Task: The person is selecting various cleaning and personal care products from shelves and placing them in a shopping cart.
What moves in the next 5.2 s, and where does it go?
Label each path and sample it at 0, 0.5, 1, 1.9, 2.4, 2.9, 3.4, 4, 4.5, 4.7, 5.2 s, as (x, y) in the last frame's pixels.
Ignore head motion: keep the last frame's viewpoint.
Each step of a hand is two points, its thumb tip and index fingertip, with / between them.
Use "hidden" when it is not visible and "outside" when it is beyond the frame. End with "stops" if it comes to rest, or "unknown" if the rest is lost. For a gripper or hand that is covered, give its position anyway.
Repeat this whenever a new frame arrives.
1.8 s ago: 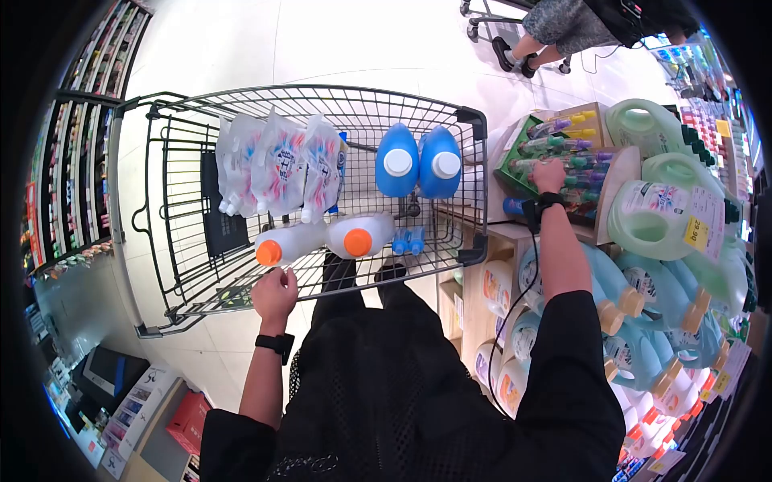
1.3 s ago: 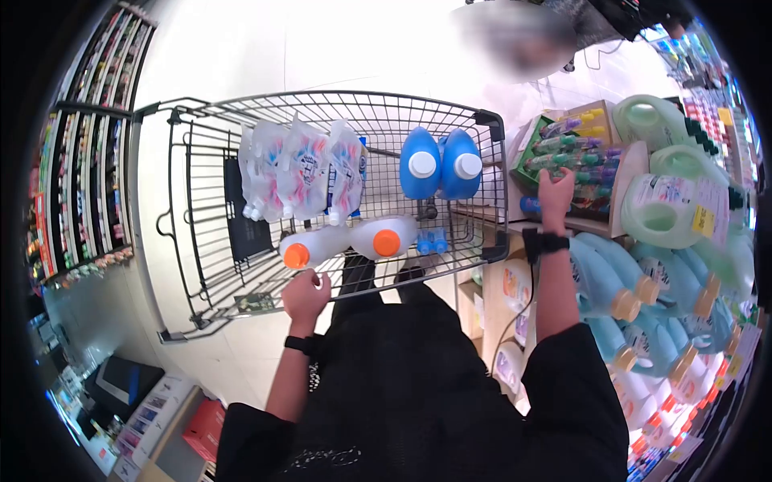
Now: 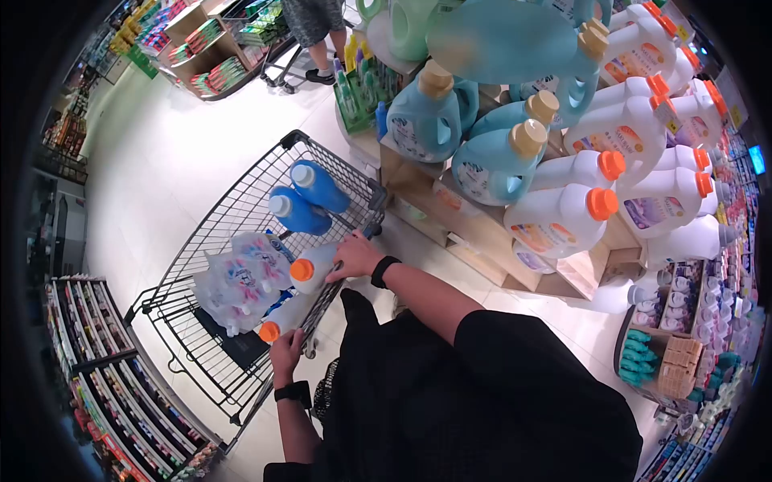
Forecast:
wire shopping cart: (259, 277) (260, 286) (262, 315) (271, 346) (294, 343) (304, 362) (318, 391) (349, 443) (376, 468) (401, 477) outside
left hand: (302, 328)/(303, 334) (307, 342)/(302, 348) (311, 358)/(305, 360) (323, 386)/(315, 385) (322, 387)/(315, 387) (327, 403)/(318, 394) (343, 427)/(332, 415) (363, 472)/(352, 461) outside/(363, 479) outside outside
right hand: (331, 282)/(343, 268) (337, 299)/(346, 282) (343, 318)/(352, 299) (362, 353)/(367, 336) (369, 354)/(368, 345) (381, 381)/(380, 373) (400, 410)/(400, 405) (418, 457)/(421, 451) outside/(433, 479) outside outside

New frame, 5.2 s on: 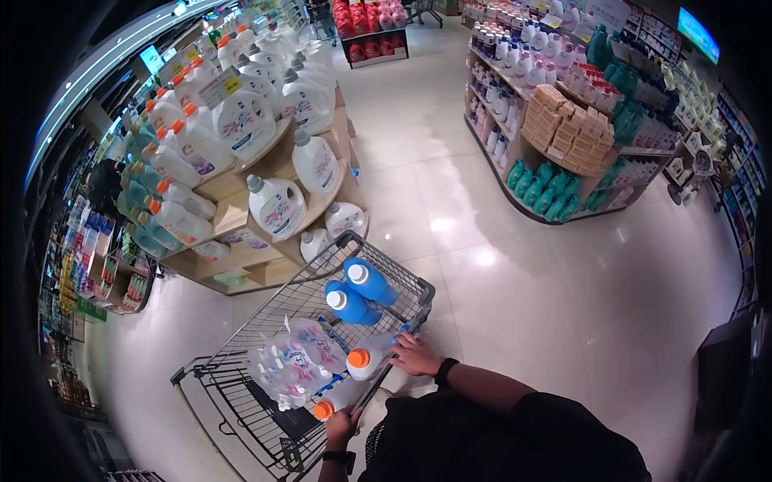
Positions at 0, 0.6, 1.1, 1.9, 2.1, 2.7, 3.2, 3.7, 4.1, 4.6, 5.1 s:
wire shopping cart: (308, 349) (348, 333) (370, 300) (396, 242) (396, 232) (423, 183) (444, 154) (451, 138) (456, 125) (452, 121) (445, 111)
left hand: (363, 409)/(354, 405) (415, 385)/(405, 390) (442, 349)/(430, 355) (471, 272)/(460, 288) (470, 261)/(459, 276) (474, 227)/(465, 238) (486, 199)/(481, 213) (497, 187)/(488, 196) (494, 184)/(486, 183) (490, 171)/(484, 171) (488, 162)/(481, 160)
right hand: (392, 363)/(395, 350) (443, 333)/(442, 319) (463, 291)/(460, 280) (475, 224)/(474, 219) (474, 213)/(472, 209) (474, 185)/(475, 181) (482, 162)/(482, 160) (495, 146)/(493, 139) (497, 140)/(491, 132) (498, 135)/(487, 124) (497, 125)/(486, 118)

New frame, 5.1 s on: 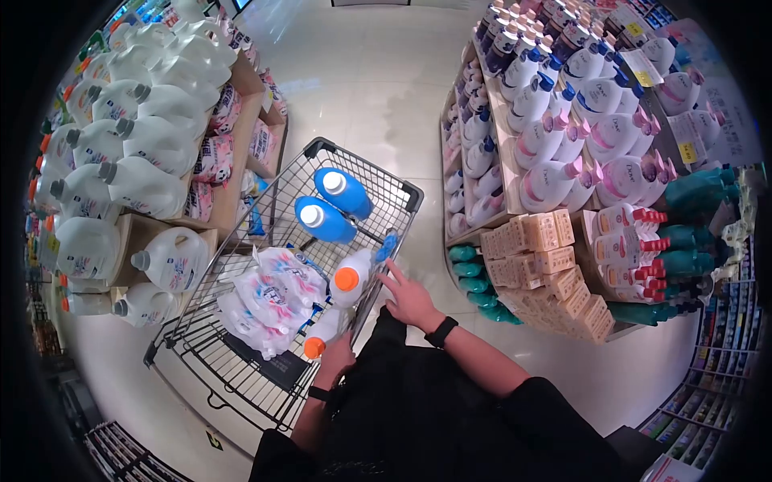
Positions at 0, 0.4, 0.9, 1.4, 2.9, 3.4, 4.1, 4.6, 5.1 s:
wire shopping cart: (292, 283) (322, 262) (332, 279) (332, 279) (332, 279) (332, 279) (332, 279) (332, 279) (270, 311)
white lotion bottle with red cap: (607, 222) (607, 222) (607, 222) (617, 220) (527, 299) (519, 296) (522, 316) (417, 266) (377, 212)
left hand: (351, 352)/(349, 336) (366, 322)/(352, 321) (456, 305)/(451, 301) (461, 315)/(455, 312) (539, 326)/(533, 308) (542, 365)/(540, 315) (524, 373)/(541, 345) (414, 294)/(394, 253) (354, 315)/(345, 302)
right hand: (391, 301)/(381, 279) (527, 287)/(525, 285) (661, 267)/(659, 265) (644, 218)/(647, 211) (604, 240)/(580, 250) (575, 252)/(583, 259) (594, 259)/(570, 264) (422, 256)/(430, 245) (378, 208)/(380, 198)

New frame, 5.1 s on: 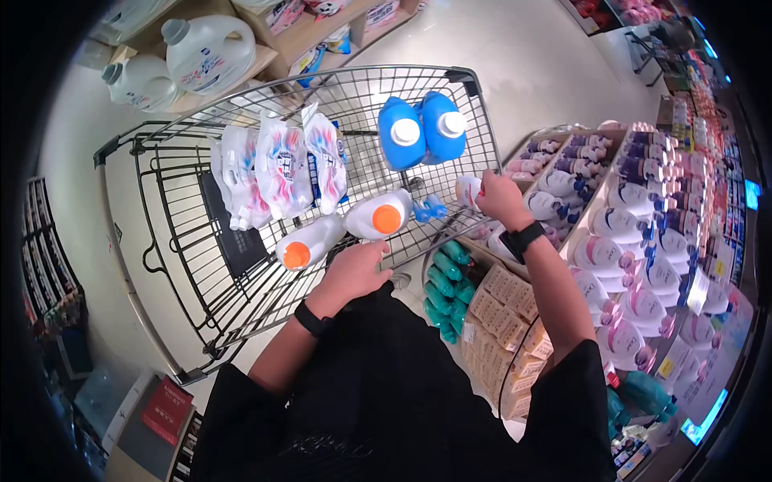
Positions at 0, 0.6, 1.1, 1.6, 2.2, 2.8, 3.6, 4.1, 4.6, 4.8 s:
wire shopping cart: (302, 205) (300, 202) (306, 202) (321, 190) (335, 172) stops
white lotion bottle with red cap: (472, 193) (454, 186) (454, 184) (464, 193) hidden hidden hidden hidden hidden hidden
white lotion bottle with red cap: (579, 372) (579, 372) (579, 372) (579, 372) (579, 372) (579, 372) (598, 397) (555, 421) (535, 388) (535, 389)
left hand: (388, 278)/(386, 255) (368, 278)/(380, 268) (368, 278)/(379, 268) (398, 277)/(397, 263) (473, 292)/(478, 282) (557, 395)/(561, 390) (572, 410)/(583, 404) (599, 447)/(582, 435) (590, 415)/(570, 409) (577, 439)/(580, 405)
right hand: (479, 194)/(486, 186) (459, 185)/(464, 187) (460, 184)/(465, 184) (479, 197)/(484, 194) (531, 388)/(527, 387) (590, 424)/(592, 423) (611, 428)/(612, 428) (616, 453)/(612, 445) (619, 415)/(606, 409) (621, 415)/(612, 407)

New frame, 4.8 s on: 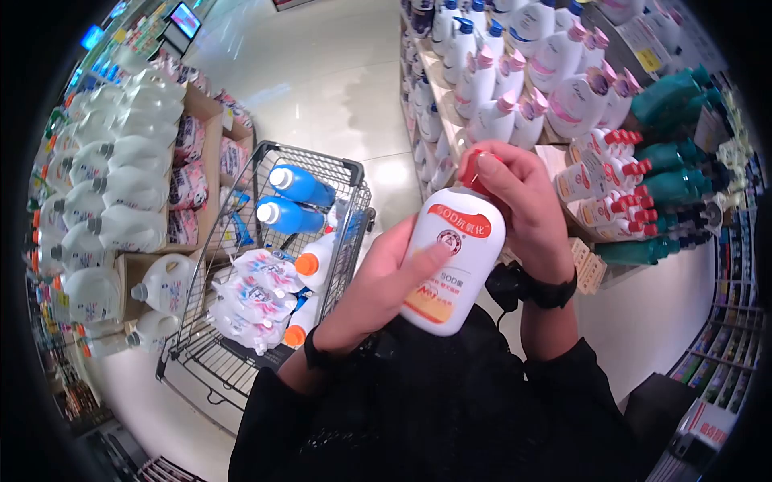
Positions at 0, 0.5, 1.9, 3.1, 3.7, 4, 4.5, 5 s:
white lotion bottle with red cap: hidden hidden hidden (328, 201) (343, 211) (345, 210) (344, 208) (321, 205)
white lotion bottle with red cap: (450, 255) (415, 265) (441, 234) (309, 168) (326, 178) (333, 179) (328, 178) (322, 189)
left hand: (467, 258)/(459, 217) (382, 294)/(466, 288) (438, 256)/(413, 218) (329, 215)/(328, 216) (340, 225)/(330, 227) (344, 226)/(333, 228) (349, 221)/(341, 224) (332, 215)/(335, 218)
right hand: (486, 154)/(470, 168) (446, 171)/(436, 189) (457, 200)/(460, 207) (317, 174)/(324, 165) (336, 187)/(339, 188) (343, 189)/(347, 191) (342, 188)/(344, 189) (332, 192)/(336, 193)

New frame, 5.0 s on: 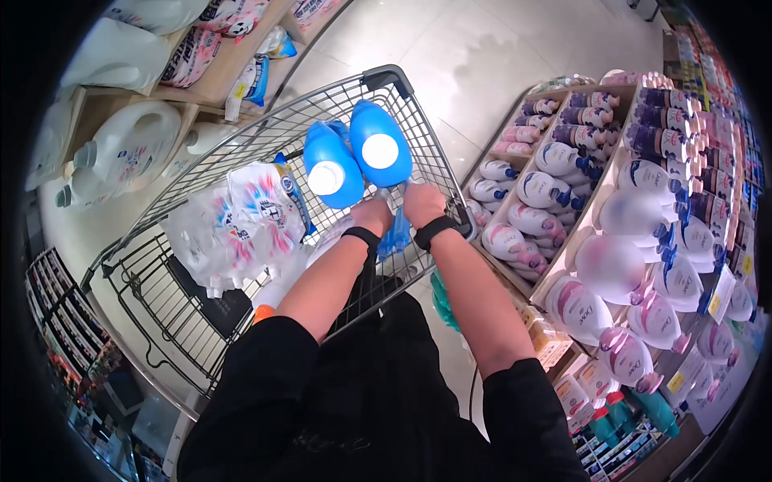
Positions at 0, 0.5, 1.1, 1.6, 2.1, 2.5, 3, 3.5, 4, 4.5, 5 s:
white lotion bottle with red cap: (384, 199) (370, 204) (385, 208) (388, 238) stops
white lotion bottle with red cap: (404, 193) (385, 199) (398, 197) (401, 230) stops
white lotion bottle with red cap: (596, 374) (596, 374) (596, 374) (596, 374) (596, 374) (601, 376) (611, 386) (563, 448) (530, 443) (531, 435) (522, 430)
left hand: (385, 214)/(383, 212) (379, 222)/(378, 221) (381, 221)/(379, 219) (526, 328)/(522, 323) (591, 412)/(595, 405) (606, 398)/(613, 390) (607, 408)/(621, 393) outside outside/(556, 481) outside/(554, 478) outside/(540, 473)
right hand: (410, 200)/(411, 200) (391, 212)/(392, 211) (409, 209)/(414, 209) (498, 362)/(495, 356) (570, 456)/(569, 454) (608, 410)/(613, 410) (611, 428)/(615, 430) outside outside (604, 481)/(591, 480) outside/(579, 472)

